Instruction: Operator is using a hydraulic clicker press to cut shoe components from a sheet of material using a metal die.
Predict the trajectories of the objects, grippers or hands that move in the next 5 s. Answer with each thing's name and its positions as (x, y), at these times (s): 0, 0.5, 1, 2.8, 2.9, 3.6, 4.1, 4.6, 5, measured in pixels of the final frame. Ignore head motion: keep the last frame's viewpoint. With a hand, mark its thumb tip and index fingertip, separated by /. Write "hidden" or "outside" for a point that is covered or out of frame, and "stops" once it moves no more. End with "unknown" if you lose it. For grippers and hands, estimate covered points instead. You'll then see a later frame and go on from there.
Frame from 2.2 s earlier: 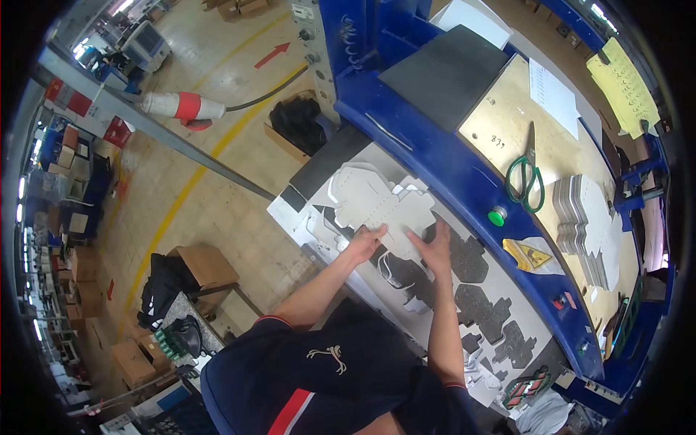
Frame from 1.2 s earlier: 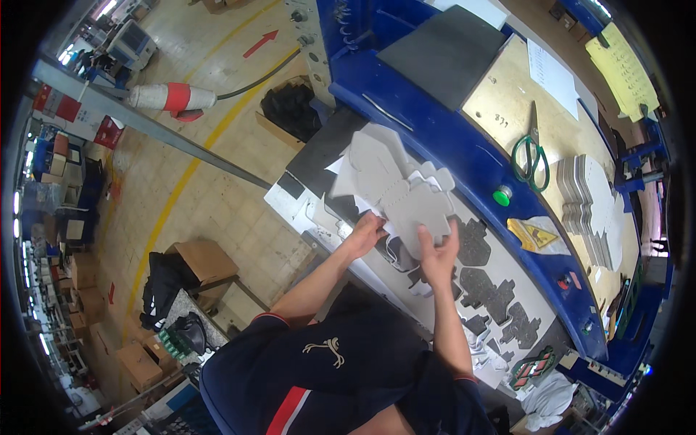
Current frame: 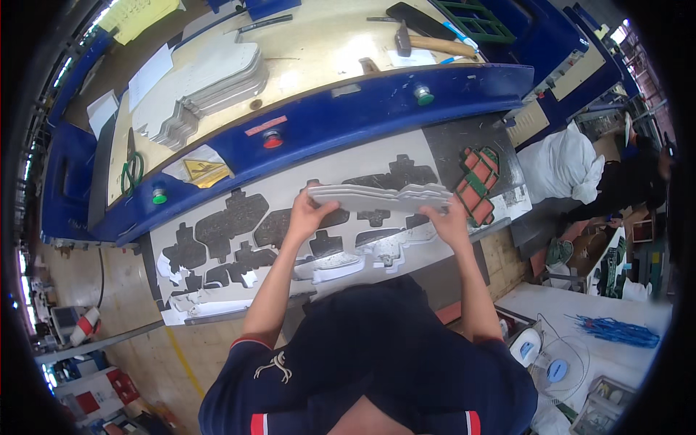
stack of grey die-cut pieces: (380, 198) (387, 193) (377, 181) (201, 77) stops
green and red cutting die: (476, 186) (476, 186) (476, 186) (474, 189) (481, 187) (501, 190) (375, 201) (203, 236) (198, 237)
grey layered material sheet with cutouts: (304, 231) (304, 231) (304, 231) (304, 231) (304, 237) (312, 230) (285, 230) (246, 243) (227, 260)
left hand: (337, 205)/(329, 189) (358, 200)/(337, 175) (336, 188)/(313, 174) (270, 220)/(251, 211) (293, 211)/(270, 209) (310, 214)/(307, 225) (329, 216)/(328, 224) (207, 286)/(198, 281) (208, 311)/(209, 308)
right hand: (420, 211)/(425, 199) (413, 203)/(423, 192) (414, 183)/(418, 175) (454, 169)/(468, 160) (472, 186)/(502, 181) (506, 172)/(502, 169) (394, 189)/(362, 205) (215, 246)/(197, 229) (223, 283)/(231, 275)

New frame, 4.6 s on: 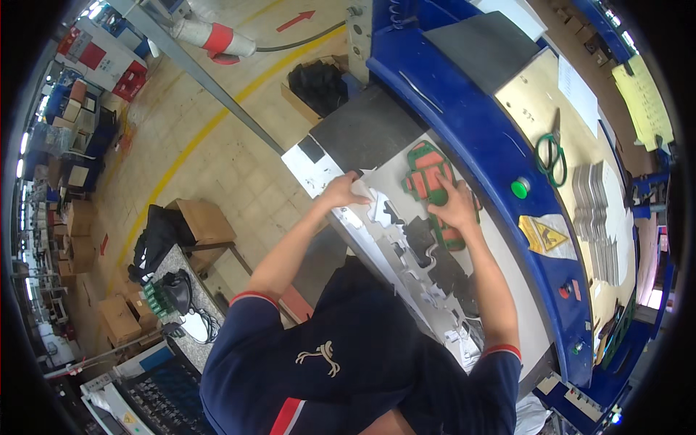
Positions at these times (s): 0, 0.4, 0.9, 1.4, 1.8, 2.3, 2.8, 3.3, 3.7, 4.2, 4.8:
green and red cutting die: (437, 194) (437, 190) (437, 190) (437, 186) (437, 191) (431, 193) (431, 192) (431, 194) (432, 191) (455, 179) (455, 179)
grey layered material sheet with cutouts: (457, 256) (445, 249) (461, 258) (478, 251) stops
sliding press table with dark cutting board: (440, 239) (440, 239) (440, 239) (440, 239) (440, 239) (440, 239) (440, 239) (440, 239) (440, 239) (441, 234) (467, 219)
left hand: (368, 204)/(357, 179) (346, 223)/(339, 213) (375, 200)/(360, 169) (363, 163)/(364, 131) (387, 174)/(402, 147) (384, 179)/(396, 152) (383, 179)/(394, 152) (383, 180)/(391, 157) (383, 178)/(392, 155) (416, 274)/(419, 269) (444, 252)/(455, 243)
right hand: (433, 213)/(438, 179) (396, 237)/(401, 235) (374, 252)/(368, 247) (428, 234)/(443, 227) (450, 235)/(473, 214) (442, 240)/(467, 216) (440, 238)/(466, 215) (442, 241)/(466, 217) (442, 239)/(468, 215) (478, 242)/(488, 232) (501, 239)/(491, 245)

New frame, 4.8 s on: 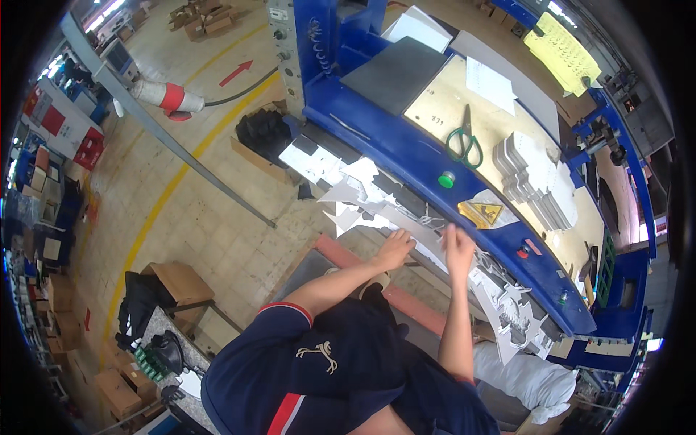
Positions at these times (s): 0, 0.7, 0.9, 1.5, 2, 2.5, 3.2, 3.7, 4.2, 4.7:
green and red cutting die: (398, 190) (398, 190) (398, 190) (398, 190) (378, 209) (431, 240) (442, 258) (446, 259) (446, 259) (442, 250)
sliding press table with dark cutting board: (424, 228) (428, 234) (427, 235) (399, 256) (393, 274) stops
left hand: (406, 257)/(413, 246) (407, 254)/(416, 238) (405, 255)/(414, 239) (365, 238)/(367, 237) (327, 214)/(349, 181) (330, 212)/(350, 181) (390, 252)/(397, 226) (386, 257)/(388, 246) (395, 258)/(402, 234) (401, 258)/(407, 216)
right hand: (450, 228)/(443, 237) (432, 271)/(445, 263) (430, 273)/(444, 263) (407, 309)/(405, 306) (339, 213)/(358, 184) (429, 255)/(458, 236) (451, 295)/(449, 301) (467, 295)/(467, 300) (470, 311)/(482, 303) (453, 277)/(472, 263)

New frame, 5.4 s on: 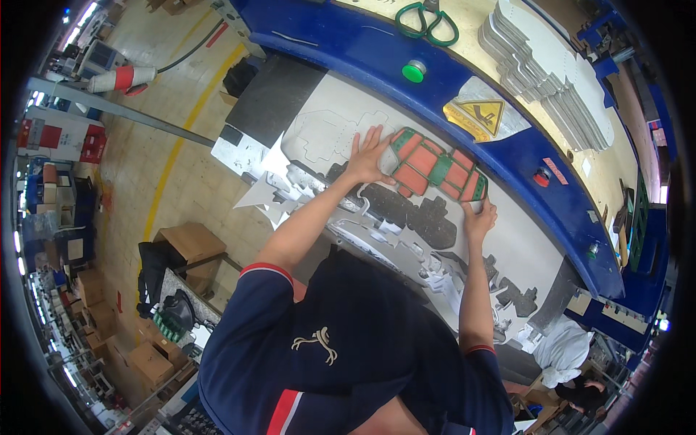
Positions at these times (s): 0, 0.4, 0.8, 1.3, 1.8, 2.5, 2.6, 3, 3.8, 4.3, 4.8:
green and red cutting die: (437, 170) (437, 169) (437, 168) (437, 170) (451, 148) (451, 148) (451, 148) (451, 148) (451, 148) (436, 169) (447, 191)
sliding press table with dark cutting board: (397, 204) (397, 204) (397, 204) (397, 204) (410, 191) (431, 177) (431, 176) (430, 170) (413, 192) (396, 219) (396, 219)
left hand: (392, 186)/(391, 134) (394, 186)/(390, 134) (394, 185)/(390, 135) (383, 176)/(379, 136) (388, 234)/(391, 227) (408, 203)/(408, 195) (411, 203)/(410, 195) (415, 201)/(412, 192) (384, 249)/(386, 236) (386, 132)/(392, 116) unknown
right hand: (460, 203)/(484, 191) (463, 202)/(485, 191) (463, 200)/(485, 189) (461, 207)/(485, 194) (428, 151)/(428, 146) (424, 230)/(431, 221) (437, 240)/(453, 228) (437, 237)/(456, 223) (425, 281)/(430, 265) (383, 164)/(408, 141) (411, 206)/(434, 167)

